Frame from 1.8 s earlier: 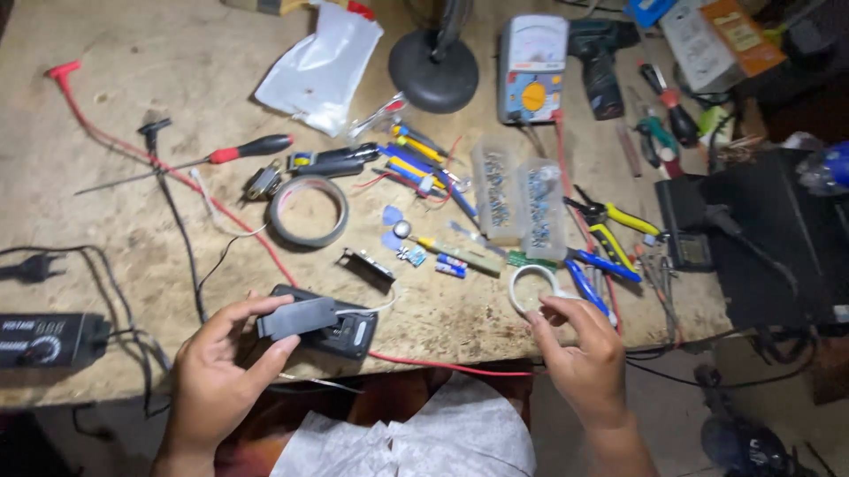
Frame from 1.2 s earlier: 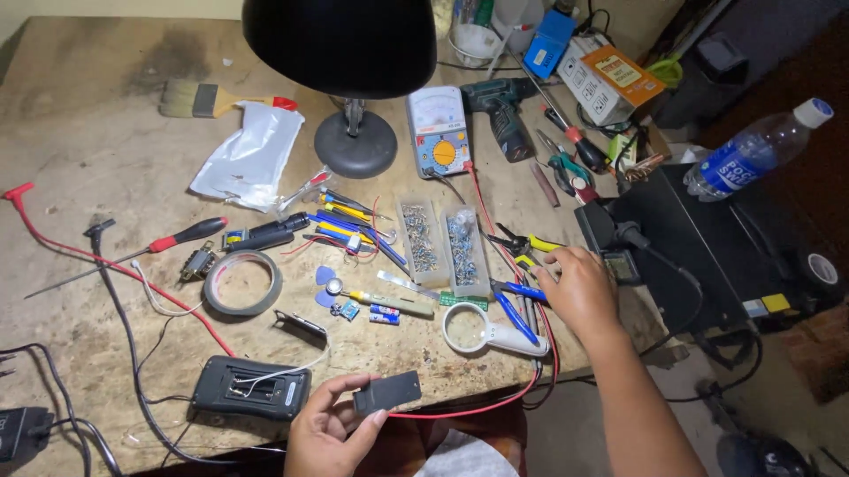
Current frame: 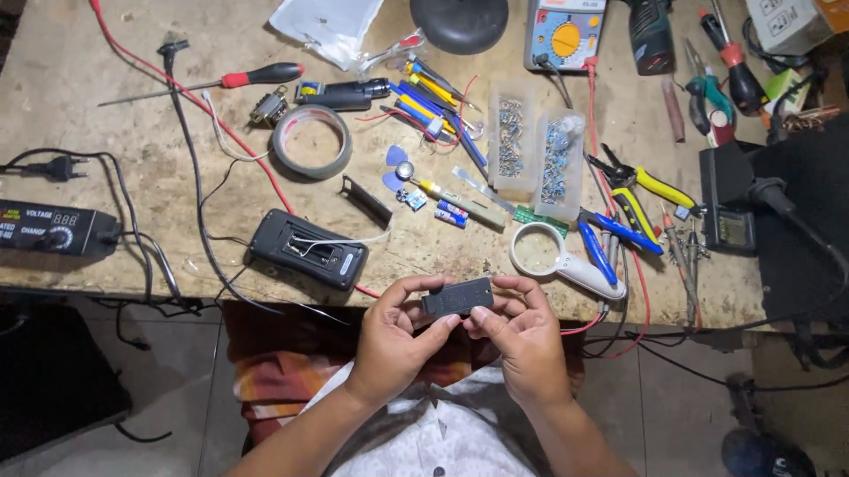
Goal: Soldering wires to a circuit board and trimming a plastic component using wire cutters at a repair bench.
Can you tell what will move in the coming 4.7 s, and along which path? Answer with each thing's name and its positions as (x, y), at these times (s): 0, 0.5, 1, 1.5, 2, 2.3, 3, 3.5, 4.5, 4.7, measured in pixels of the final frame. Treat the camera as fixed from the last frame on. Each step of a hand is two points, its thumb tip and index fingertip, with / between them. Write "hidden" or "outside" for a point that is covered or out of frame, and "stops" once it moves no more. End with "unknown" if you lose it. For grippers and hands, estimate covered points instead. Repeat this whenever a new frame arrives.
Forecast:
black plastic battery cover: (459, 297) (439, 307) (432, 311) (439, 297) (454, 264) (457, 260) (452, 260) (444, 257) (434, 276) (440, 279)
blue-handled flush cutters: (604, 237) (604, 237) (604, 237) (604, 237) (604, 237) (604, 237) (604, 237) (599, 236) (501, 329) (507, 328)
left hand: (455, 317)/(445, 283) (437, 311)/(438, 305) (440, 313)/(438, 309) (442, 308)/(438, 287) (457, 268)/(459, 254) (459, 263)/(457, 250) (454, 269)/(458, 242) (447, 262)/(447, 222) (442, 282)/(444, 252) (444, 284)/(449, 250)
right hand: (478, 310)/(493, 283) (471, 313)/(470, 302) (461, 318)/(455, 307) (465, 308)/(465, 297) (474, 272)/(476, 255) (475, 270)/(483, 251) (476, 272)/(477, 267) (591, 245)/(609, 245) (522, 344)/(505, 350) (510, 335)/(498, 341)

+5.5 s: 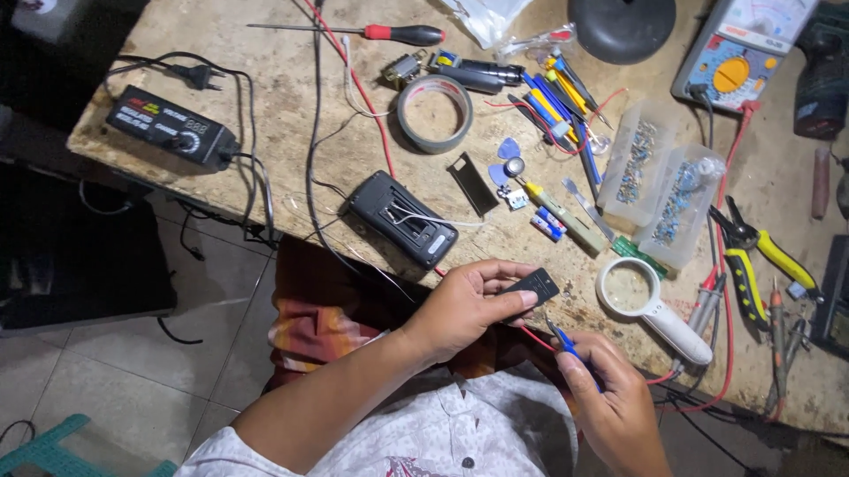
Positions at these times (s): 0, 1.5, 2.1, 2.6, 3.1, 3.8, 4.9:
black plastic battery cover: (531, 289) (549, 307) (559, 322) (557, 323) (560, 326) (558, 330) (555, 333)
blue-handled flush cutters: (566, 346) (597, 353) (603, 369) (600, 375) (598, 374) (594, 387) (593, 383)
left hand: (534, 297)/(539, 273) (548, 302)/(564, 295) (558, 317)/(569, 318) (558, 321)/(564, 316) (562, 324)/(567, 317) (562, 333)/(570, 321) (557, 332)/(568, 322)
right hand: (568, 356)/(557, 364) (586, 367)/(590, 368) (593, 377)/(592, 397) (589, 385)/(581, 379) (591, 387)/(591, 403) (589, 397)/(585, 393) (590, 400)/(590, 418)

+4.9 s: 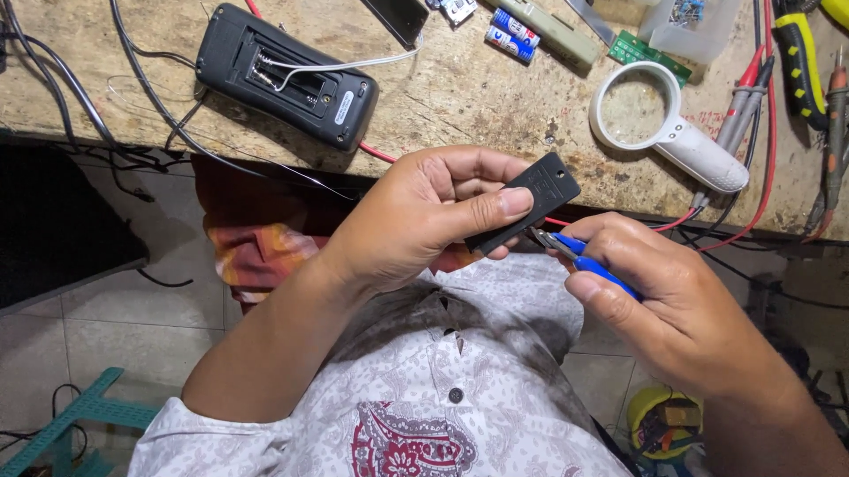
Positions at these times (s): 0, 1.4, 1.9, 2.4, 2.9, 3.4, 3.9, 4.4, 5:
black plastic battery cover: (524, 201) (523, 194) (522, 196) (519, 196) (523, 193) (520, 194) (515, 186) (522, 189) (522, 200)
blue-handled flush cutters: (581, 257) (585, 255) (583, 249) (580, 253) (585, 253) (582, 247) (598, 241) (591, 250) (563, 263)
left hand: (524, 201)/(542, 182) (524, 195)/(540, 176) (521, 195)/(536, 174) (524, 199)/(537, 178) (523, 195)/(531, 176) (516, 195)/(531, 178) (507, 185)/(529, 163) (517, 191)/(533, 166) (515, 200)/(534, 180)
right hand: (580, 279)/(582, 296) (576, 271)/(576, 265) (569, 267)/(566, 264) (572, 267)/(579, 269) (570, 268)/(579, 261) (567, 272)/(572, 259) (575, 264)/(608, 263) (593, 263)/(595, 302) (589, 263)/(594, 324)

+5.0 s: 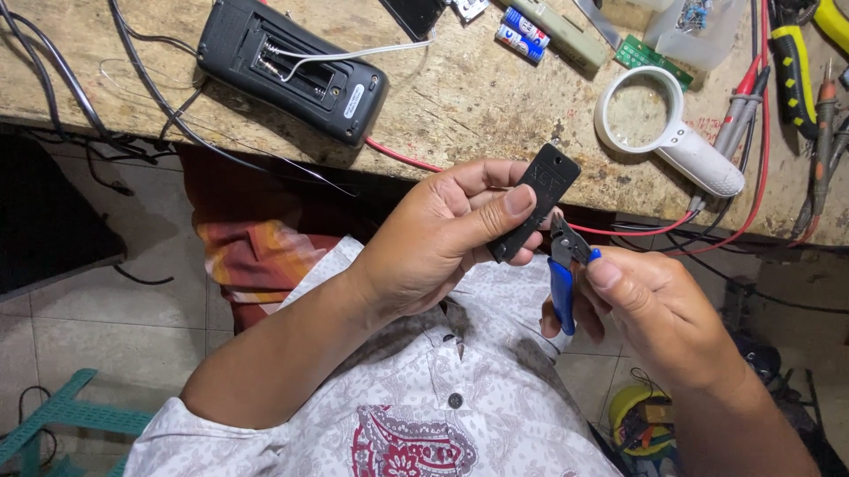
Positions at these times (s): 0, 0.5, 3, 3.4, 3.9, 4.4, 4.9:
black plastic battery cover: (533, 201) (533, 200) (448, 127) (484, 136) (543, 158) (537, 163) (533, 165)
blue-handled flush cutters: (570, 265) (575, 263) hidden (613, 217) (613, 232) (603, 235) (596, 233)
left hand: (528, 201)/(543, 181) (530, 200)/(541, 183) (457, 141)/(444, 108) (487, 144)/(486, 118) (536, 172)/(547, 128) (528, 175)/(545, 137) (530, 177)/(538, 138)
right hand: (599, 265)/(600, 325) (600, 261)/(596, 316) (553, 232)/(535, 175) (599, 220)/(585, 158) (581, 247)/(599, 166) (575, 256)/(581, 173) (571, 255)/(576, 174)

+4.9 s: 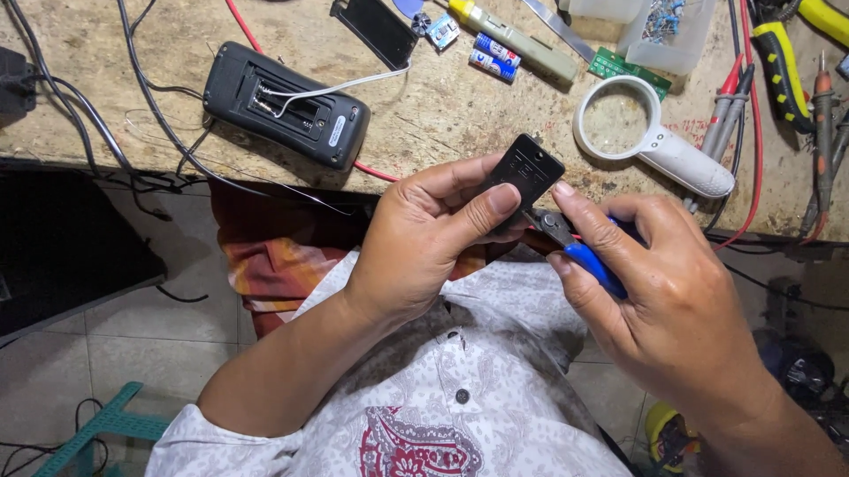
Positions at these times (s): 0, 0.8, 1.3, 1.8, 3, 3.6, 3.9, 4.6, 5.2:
black plastic battery cover: (517, 183) (524, 196) (513, 207) (477, 183) (484, 196) (484, 204) (484, 200) (497, 209) (474, 204)
blue-handled flush cutters: (584, 245) (586, 261) (581, 269) (559, 302) (561, 247) (565, 253) (568, 251) (604, 215) (594, 243)
left hand: (513, 195)/(523, 156) (518, 205)/(525, 172) (501, 214)/(537, 181) (476, 189)/(486, 172) (484, 201)/(501, 194) (485, 205)/(500, 197) (485, 202)/(495, 218) (462, 168)/(525, 205) (473, 201)/(491, 212)
right hand: (561, 267)/(560, 189) (565, 276)/(551, 228) (569, 285)/(532, 273) (563, 318)/(509, 284) (540, 269)/(528, 195) (547, 271)/(533, 210) (550, 272)/(531, 223) (538, 217)/(559, 190) (568, 273)/(612, 271)

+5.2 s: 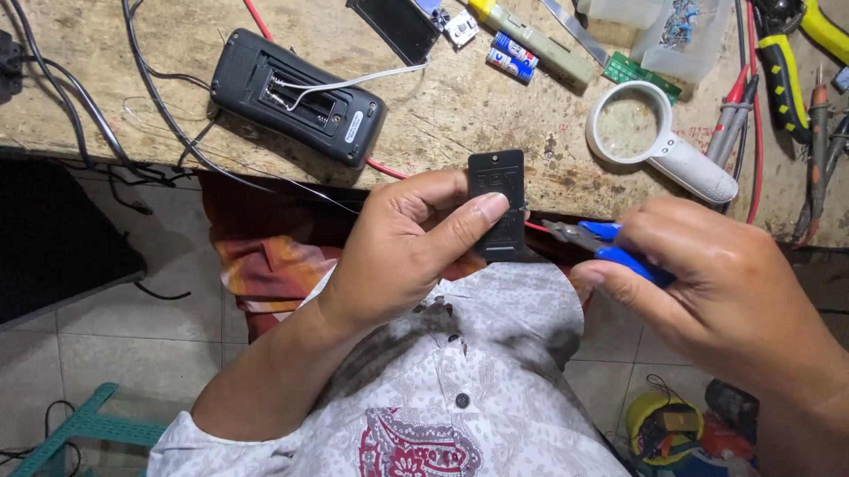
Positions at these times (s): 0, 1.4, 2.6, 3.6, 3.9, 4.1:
black plastic battery cover: (496, 205) (507, 220) (503, 196) (493, 209) (499, 223) (505, 238)
blue-handled flush cutters: (609, 245) (588, 253) (596, 219) (594, 225) (591, 236) (595, 248)
left hand: (497, 202)/(512, 213) (509, 220)/(530, 204) (428, 180)/(508, 236) (500, 220)/(501, 250) (505, 232)/(496, 261) (509, 244)/(471, 281)
right hand: (584, 275)/(625, 273) (572, 275)/(637, 274) (558, 230)/(569, 199) (553, 254)/(646, 252) (573, 267)/(636, 258) (579, 282)/(651, 268)

